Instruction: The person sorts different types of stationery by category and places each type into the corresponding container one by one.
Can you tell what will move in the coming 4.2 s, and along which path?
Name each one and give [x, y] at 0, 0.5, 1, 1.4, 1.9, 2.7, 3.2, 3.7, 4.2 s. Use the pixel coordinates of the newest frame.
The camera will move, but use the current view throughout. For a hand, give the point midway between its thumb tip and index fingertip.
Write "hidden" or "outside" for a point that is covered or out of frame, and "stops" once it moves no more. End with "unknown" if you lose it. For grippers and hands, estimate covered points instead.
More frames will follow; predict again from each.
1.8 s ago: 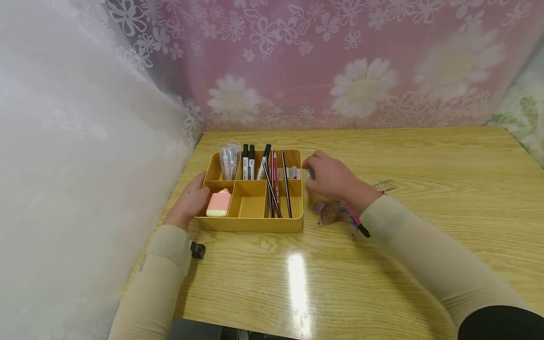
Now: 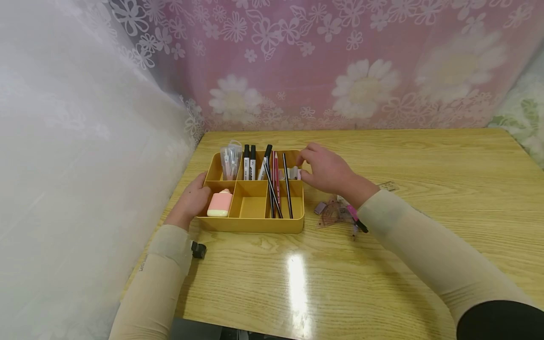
small purple eraser: [320, 208] [320, 208] hidden hidden hidden [305, 166] [298, 169] [295, 174] [295, 174]
right hand: [305, 171] [316, 187] [324, 208] [325, 207] [322, 206] [309, 168] [302, 168] [312, 167] [331, 178]

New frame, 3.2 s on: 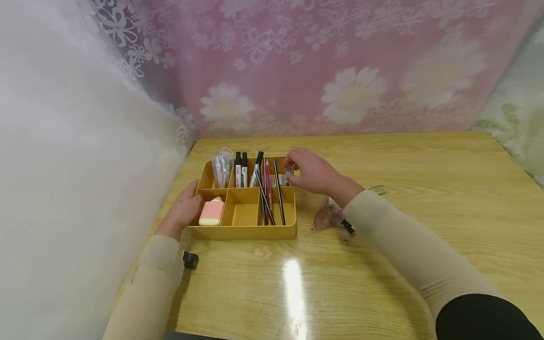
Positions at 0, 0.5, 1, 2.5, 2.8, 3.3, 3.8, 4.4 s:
small white eraser: [332, 201] [332, 201] [332, 201] [323, 198] [320, 196] [312, 179] [289, 176] [286, 178]
right hand: [293, 173] [302, 172] [321, 183] [328, 198] [325, 195] [313, 181] [293, 176] [289, 175]

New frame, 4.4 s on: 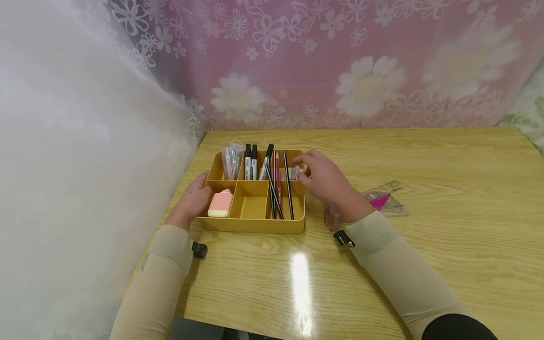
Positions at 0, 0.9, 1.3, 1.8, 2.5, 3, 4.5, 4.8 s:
clear ruler with dark markings: [380, 190] [380, 190] [380, 190] [380, 190] [363, 195] [359, 194] [348, 161] [321, 158]
right hand: [300, 170] [333, 174] [368, 177] [393, 187] [395, 189] [387, 189] [356, 142] [332, 128]

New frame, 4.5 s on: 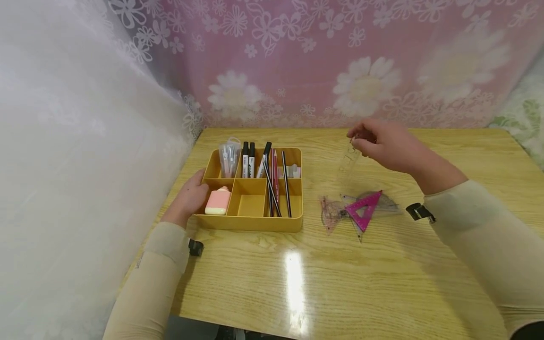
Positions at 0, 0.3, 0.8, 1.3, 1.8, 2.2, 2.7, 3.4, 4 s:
clear ruler with dark markings: [349, 158] [322, 155] [260, 169] [243, 188] stops
right hand: [354, 141] [332, 126] [272, 145] [249, 171] [249, 169] [251, 168] [277, 167] [335, 180] [383, 205]

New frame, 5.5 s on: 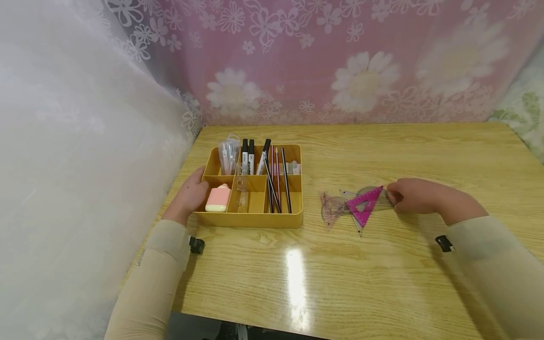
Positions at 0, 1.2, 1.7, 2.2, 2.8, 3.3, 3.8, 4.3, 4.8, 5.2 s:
clear straight ruler: [374, 205] [324, 198] [273, 175] [251, 182] [251, 184] stops
right hand: [401, 205] [332, 173] [289, 144] [258, 163] [257, 163] [259, 164] [267, 157] [313, 163] [350, 182] [370, 196]

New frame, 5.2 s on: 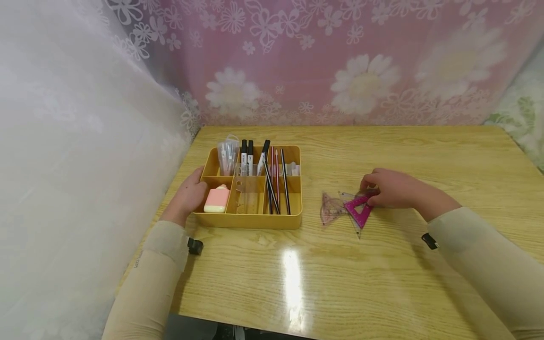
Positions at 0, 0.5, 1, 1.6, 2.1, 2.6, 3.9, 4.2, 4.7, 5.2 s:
magenta set square: [360, 209] [360, 208] [363, 207] [363, 202] [352, 187] [303, 172] [243, 199] stops
right hand: [369, 198] [375, 201] [378, 201] [380, 197] [371, 177] [320, 154] [241, 186] [244, 180] [264, 176] [305, 180]

